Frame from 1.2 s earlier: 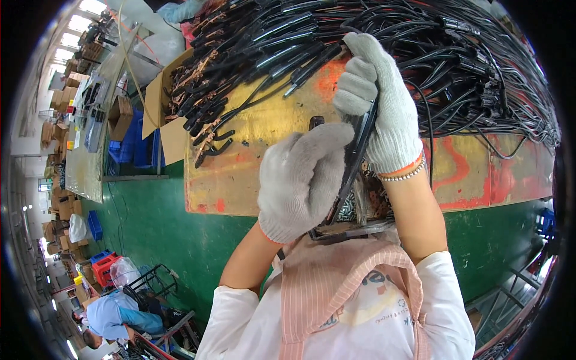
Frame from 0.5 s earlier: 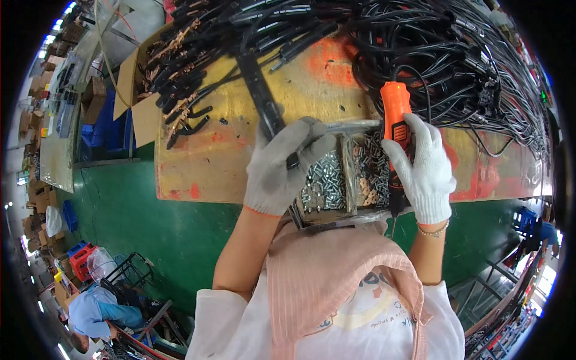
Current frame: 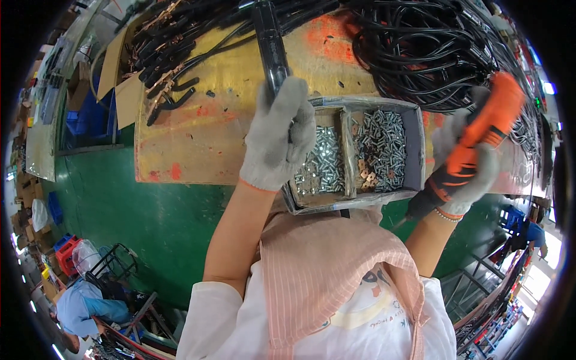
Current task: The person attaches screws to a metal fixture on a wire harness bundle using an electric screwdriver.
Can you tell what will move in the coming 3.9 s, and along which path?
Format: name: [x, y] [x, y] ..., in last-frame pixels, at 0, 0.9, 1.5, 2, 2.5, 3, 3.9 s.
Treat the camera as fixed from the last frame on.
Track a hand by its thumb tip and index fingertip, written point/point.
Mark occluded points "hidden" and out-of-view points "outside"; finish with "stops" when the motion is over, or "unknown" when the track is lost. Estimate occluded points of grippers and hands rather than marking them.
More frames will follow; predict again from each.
orange and black electric screwdriver: [472, 146] [423, 149] [447, 159] [447, 124] [458, 134] [454, 114] [459, 131]
left hand: [287, 86]/[303, 83] [317, 92]/[309, 87] [295, 75]/[304, 85] [228, 88]/[300, 104] [250, 81]/[301, 93] [247, 81]/[308, 117] [316, 92]/[298, 85]
right hand: [477, 152]/[475, 103] [405, 129]/[423, 98] [468, 147]/[461, 150] [488, 114]/[492, 89] [463, 128]/[485, 83] [450, 118]/[451, 32] [442, 106]/[467, 96]

